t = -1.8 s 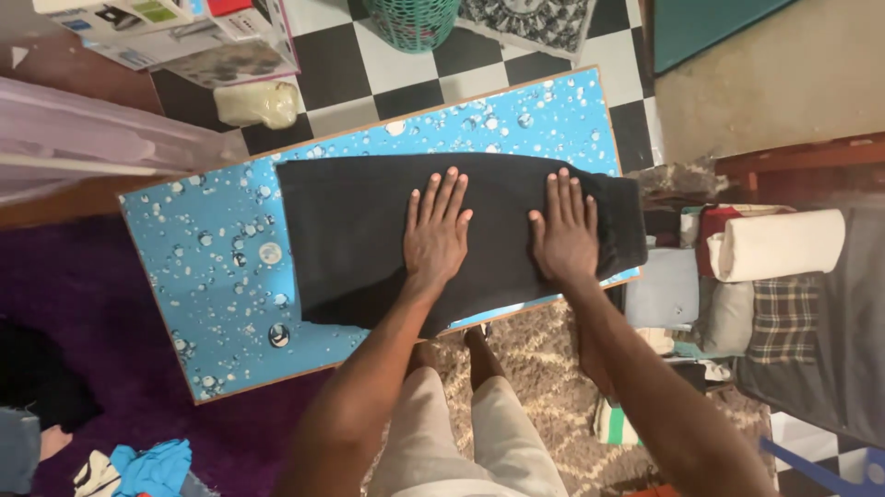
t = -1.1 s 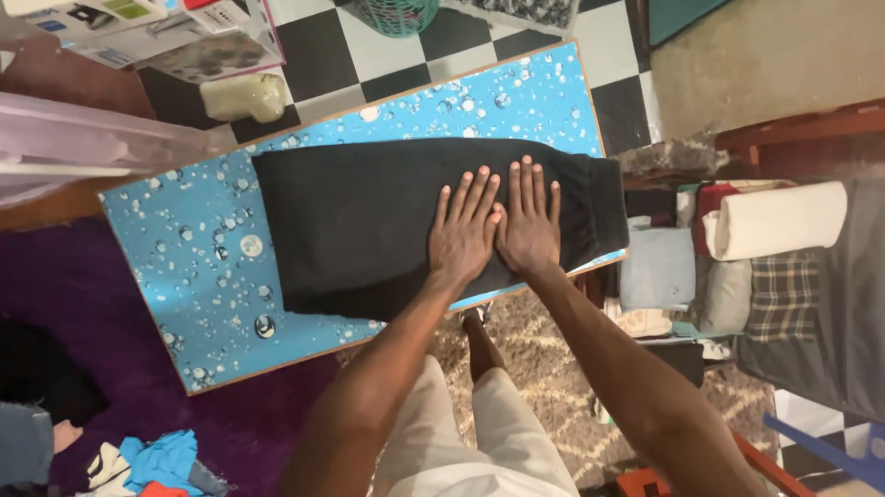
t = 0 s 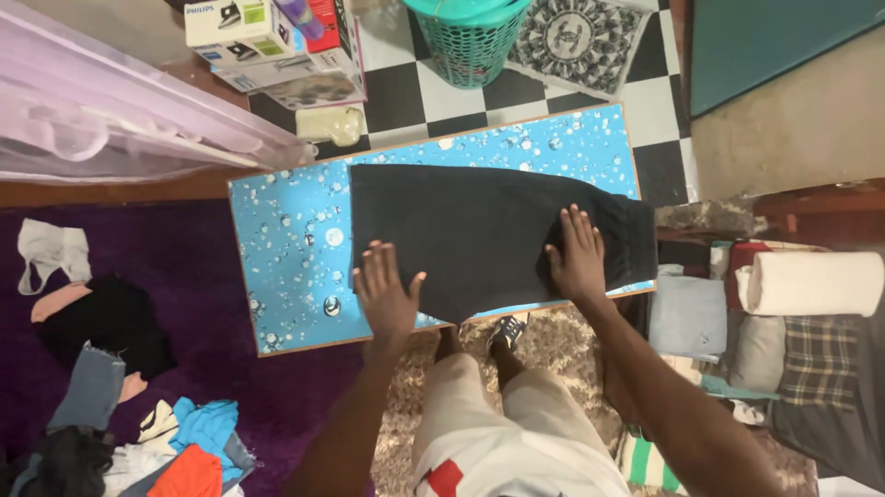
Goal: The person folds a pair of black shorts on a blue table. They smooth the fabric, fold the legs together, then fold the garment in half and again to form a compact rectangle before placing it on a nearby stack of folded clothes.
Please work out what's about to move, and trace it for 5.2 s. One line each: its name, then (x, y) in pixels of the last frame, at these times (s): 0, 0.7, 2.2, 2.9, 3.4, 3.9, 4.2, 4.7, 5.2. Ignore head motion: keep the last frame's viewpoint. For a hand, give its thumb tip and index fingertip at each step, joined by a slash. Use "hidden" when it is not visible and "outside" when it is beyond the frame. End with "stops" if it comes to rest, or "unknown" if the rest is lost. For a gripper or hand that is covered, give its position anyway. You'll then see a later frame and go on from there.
black shorts: (491, 237) (492, 232) (498, 248) (529, 301) (487, 240) (480, 242) stops
left hand: (422, 274)/(384, 244) (410, 275)/(409, 287) (388, 284)/(394, 291) (364, 326)/(368, 317) (359, 220)/(376, 222) (367, 226)/(359, 221) (368, 218)/(358, 208) (355, 208)/(344, 204) (414, 190)/(415, 181)
right hand: (553, 245)/(570, 213) (579, 284)/(581, 286) (600, 281)/(592, 273) (685, 289)/(667, 289) (586, 178)/(580, 182) (552, 217)/(553, 215) (523, 246)/(529, 236) (522, 242)/(528, 237) (484, 246)/(480, 236)

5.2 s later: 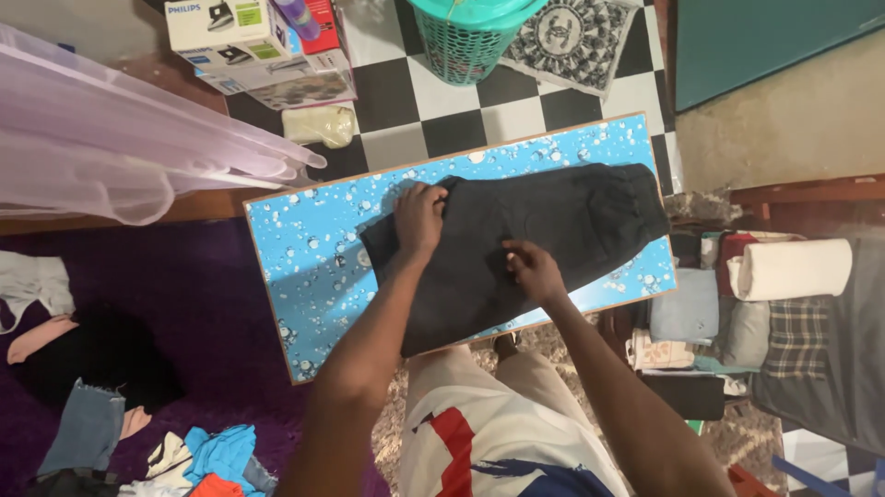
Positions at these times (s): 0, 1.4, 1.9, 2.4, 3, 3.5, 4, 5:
black shorts: (509, 248) (509, 252) (516, 254) (503, 254) (502, 249) (504, 241) (502, 240) (505, 225)
left hand: (442, 204)/(443, 194) (384, 252)/(370, 238) (396, 233)/(390, 213) (394, 234)/(387, 217) (391, 219)/(382, 214) (392, 225)/(377, 207) (434, 235)/(441, 211) (464, 248)/(476, 214)
right hand: (513, 257)/(507, 246) (522, 257)/(532, 232) (409, 330)/(434, 305) (416, 340)/(426, 320) (416, 337)/(423, 323) (404, 347)/(412, 313) (443, 300)/(444, 302) (471, 274)/(479, 277)

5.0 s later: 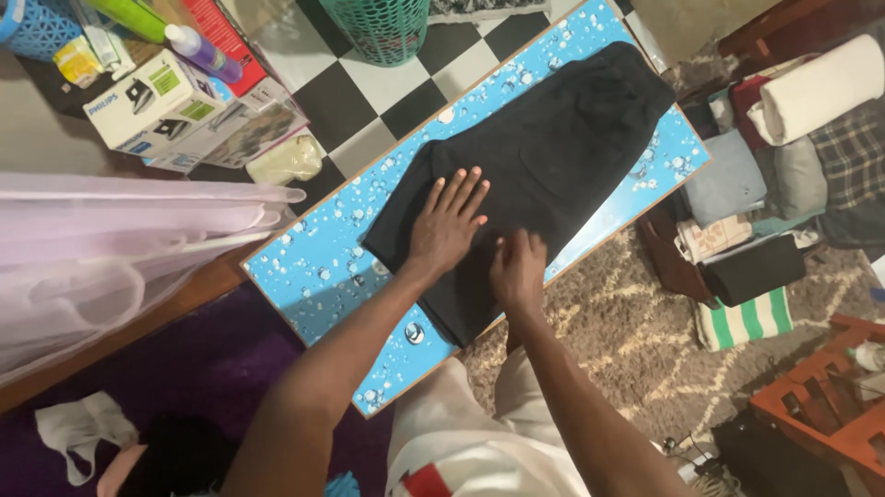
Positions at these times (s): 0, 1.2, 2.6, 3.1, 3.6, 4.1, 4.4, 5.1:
black shorts: (514, 179) (525, 191) (518, 207) (506, 234) (490, 233) (499, 237) (498, 239) (508, 240)
left hand: (483, 221)/(481, 181) (404, 247)/(382, 220) (382, 257)/(390, 247) (375, 256)/(369, 231) (429, 191)/(412, 172) (433, 238)/(433, 204) (408, 249)/(424, 222) (418, 253)/(430, 217)
right hand: (501, 245)/(509, 244) (521, 250)/(551, 216) (495, 357)/(482, 311) (443, 373)/(433, 327) (491, 260)/(491, 246) (465, 208)/(439, 191) (457, 216)/(449, 205) (485, 227)/(460, 201)

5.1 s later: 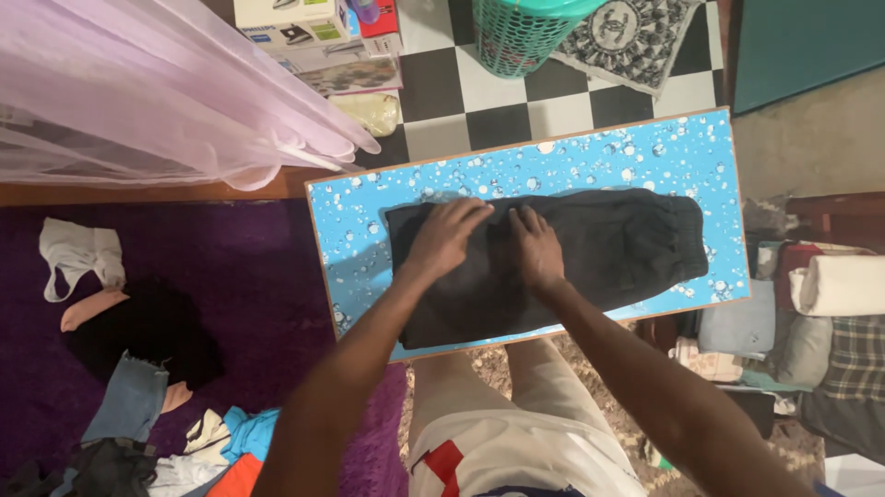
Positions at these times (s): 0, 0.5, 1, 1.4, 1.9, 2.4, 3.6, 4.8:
black shorts: (539, 262) (542, 264) (549, 264) (545, 267) (538, 264) (553, 266) (593, 254) (577, 245)
left hand: (458, 235)/(485, 209) (473, 253)/(495, 224) (417, 222)/(434, 211) (416, 233)/(394, 223) (418, 261)/(390, 244) (443, 264)/(427, 231) (521, 229)/(517, 220) (511, 212)/(501, 195)
right hand: (524, 241)/(514, 209) (510, 261)/(503, 217) (503, 255)/(495, 218) (502, 261)/(495, 222) (500, 261)/(498, 222) (511, 255)/(499, 222) (537, 230)/(549, 220) (511, 313)/(525, 321)

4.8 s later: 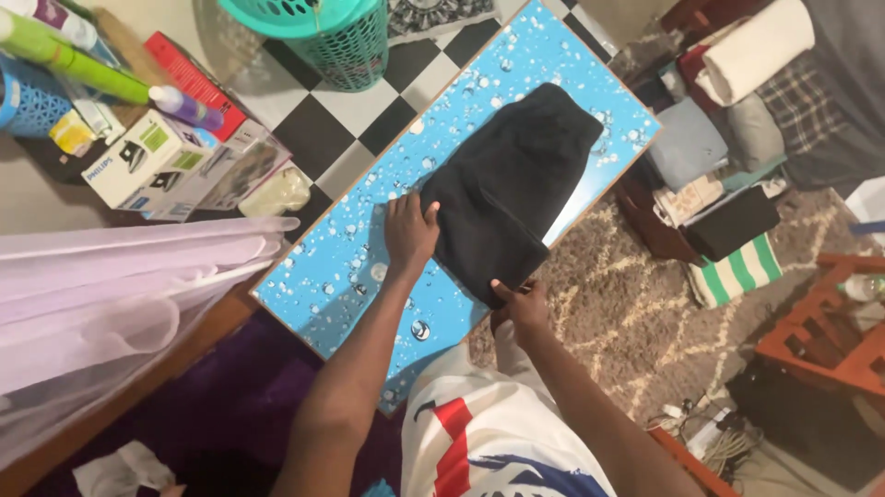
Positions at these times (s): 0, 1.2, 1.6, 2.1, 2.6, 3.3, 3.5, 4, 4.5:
black shorts: (509, 191) (490, 172) (489, 174) (488, 179) (486, 173) (488, 179) (488, 179) (491, 165) (491, 162)
left hand: (437, 203)/(419, 195) (428, 201)/(423, 219) (427, 195)/(417, 214) (427, 204)/(402, 202) (455, 226)/(434, 194) (440, 206)/(412, 188) (437, 195)/(419, 190) (440, 177)/(423, 170) (438, 167)/(416, 167)
right hand: (499, 281)/(517, 279) (545, 222)/(537, 222) (543, 209)/(537, 211) (552, 217)/(565, 214) (503, 228)/(523, 194) (536, 215)/(564, 202) (540, 206)/(549, 207) (547, 189)/(556, 187) (546, 185)/(558, 185)

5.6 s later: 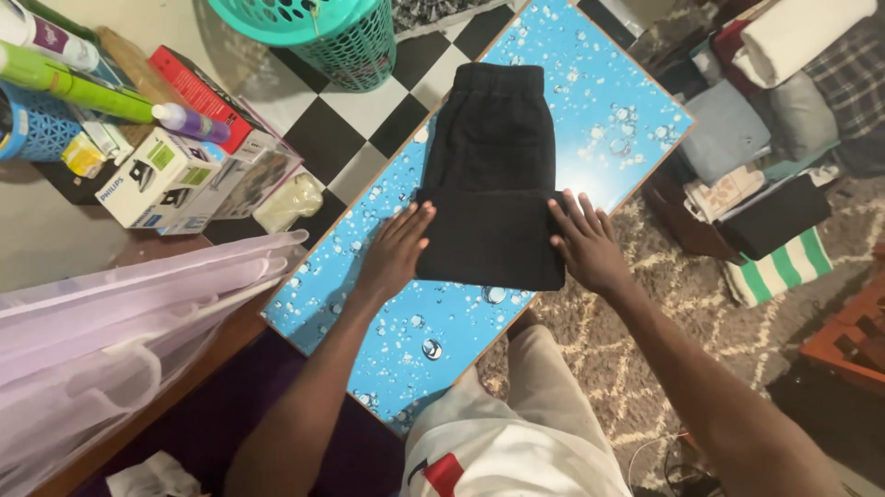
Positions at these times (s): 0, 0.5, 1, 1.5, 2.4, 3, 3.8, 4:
black shorts: (491, 179) (498, 188) (494, 200) (496, 241) (485, 226) (485, 230) (481, 241) (490, 255)
left hand: (433, 246)/(433, 209) (430, 291)/(442, 243) (436, 290)/(430, 249) (416, 211)/(419, 221) (467, 218)/(448, 190) (480, 218)/(465, 186) (483, 210)/(450, 186) (479, 225)/(445, 213)
right hand: (550, 244)/(553, 202) (539, 303)/(541, 248) (563, 296)/(549, 257) (574, 194)/(549, 208) (506, 231)/(505, 196) (488, 231)/(489, 193) (499, 267)/(502, 270) (520, 263)/(512, 259)

